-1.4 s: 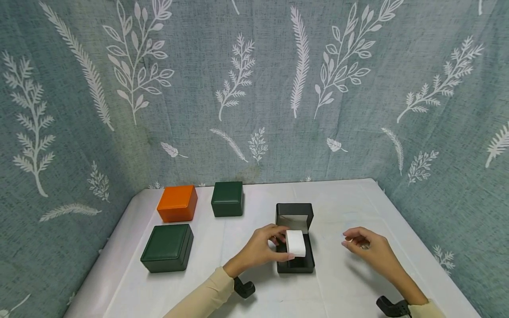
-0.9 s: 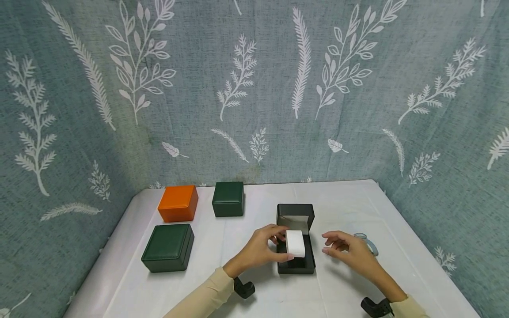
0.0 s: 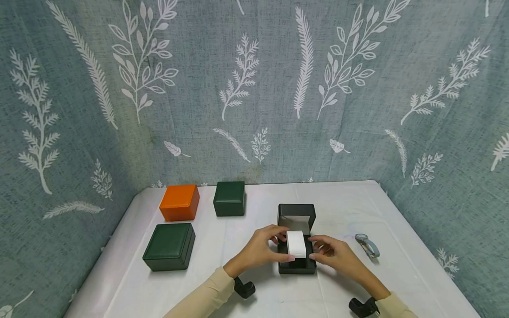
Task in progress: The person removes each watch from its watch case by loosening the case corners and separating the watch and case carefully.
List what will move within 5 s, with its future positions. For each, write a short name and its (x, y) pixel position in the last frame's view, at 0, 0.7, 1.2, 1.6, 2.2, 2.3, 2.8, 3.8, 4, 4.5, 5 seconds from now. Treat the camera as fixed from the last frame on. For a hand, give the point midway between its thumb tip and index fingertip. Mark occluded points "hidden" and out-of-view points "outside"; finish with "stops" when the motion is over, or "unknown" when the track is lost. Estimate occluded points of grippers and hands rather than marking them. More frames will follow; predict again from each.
black watch box: (297, 239) (297, 239) (297, 239) (297, 239) (297, 239) (297, 239) (297, 239) (297, 237) (299, 230) (314, 209) (330, 193)
white watch cushion: (296, 244) (298, 245) (296, 247) (297, 249) (296, 251) (296, 251) (296, 251) (297, 250) (299, 243) (315, 222) (331, 207)
left hand: (285, 242) (287, 243) (286, 246) (286, 246) (287, 247) (286, 247) (275, 245) (275, 247) (278, 240) (293, 219) (311, 206)
right hand: (302, 246) (301, 247) (301, 247) (301, 247) (302, 247) (301, 247) (303, 250) (303, 248) (306, 242) (321, 220) (337, 207)

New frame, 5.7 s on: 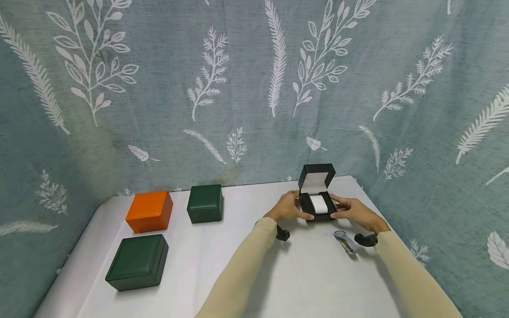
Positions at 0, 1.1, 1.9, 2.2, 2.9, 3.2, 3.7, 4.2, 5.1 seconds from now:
left hand: (300, 204) (299, 203) (275, 213) (269, 220) (262, 243) (257, 250) (248, 255) (221, 240) (114, 233)
right hand: (323, 204) (323, 204) (307, 210) (294, 219) (281, 242) (278, 251) (277, 252) (260, 247) (206, 255)

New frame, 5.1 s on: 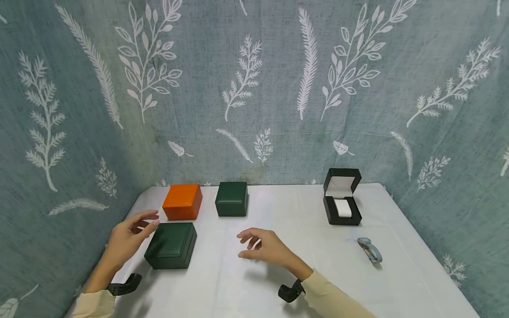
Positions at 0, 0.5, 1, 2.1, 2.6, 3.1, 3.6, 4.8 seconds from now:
large green watch box: (171, 246) (171, 246) (171, 246) (171, 246) (172, 247) (175, 247) (191, 244) (240, 240)
left hand: (154, 216) (140, 230) (146, 243) (149, 240) (149, 241) (155, 240) (170, 238) (219, 232)
right hand: (232, 245) (209, 253) (190, 261) (182, 258) (181, 259) (187, 258) (202, 254) (251, 249)

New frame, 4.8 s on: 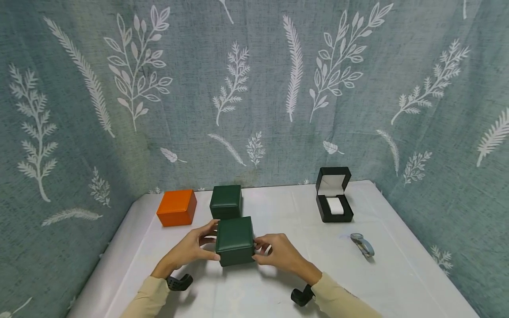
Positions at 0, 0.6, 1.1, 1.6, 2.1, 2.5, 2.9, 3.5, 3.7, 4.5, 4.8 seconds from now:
large green watch box: (235, 241) (257, 246) (271, 247) (276, 251) stops
left hand: (214, 235) (235, 238) (249, 240) (254, 245) (252, 247) (254, 250) (255, 251) stops
right hand: (246, 250) (268, 255) (280, 257) (285, 261) (287, 248) (282, 245) (281, 246) (279, 246) (280, 245) (280, 237) (280, 232)

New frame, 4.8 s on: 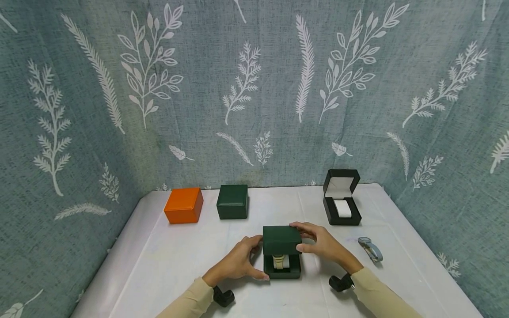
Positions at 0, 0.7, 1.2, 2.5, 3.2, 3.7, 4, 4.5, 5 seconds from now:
right hand: (287, 233) (288, 222) (288, 220) (287, 245) (286, 250) stops

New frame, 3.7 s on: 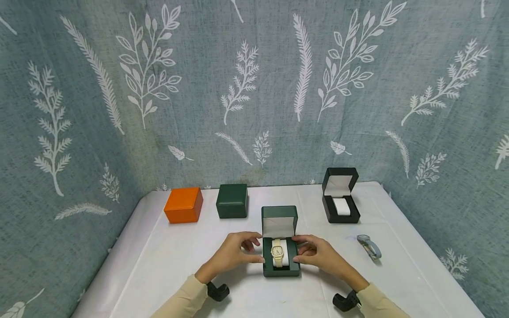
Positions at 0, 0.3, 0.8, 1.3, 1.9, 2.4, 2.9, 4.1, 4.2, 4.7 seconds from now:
left hand: (257, 247) (262, 248) (268, 251) (269, 251) (269, 252) (270, 253) (270, 251) (271, 247) stops

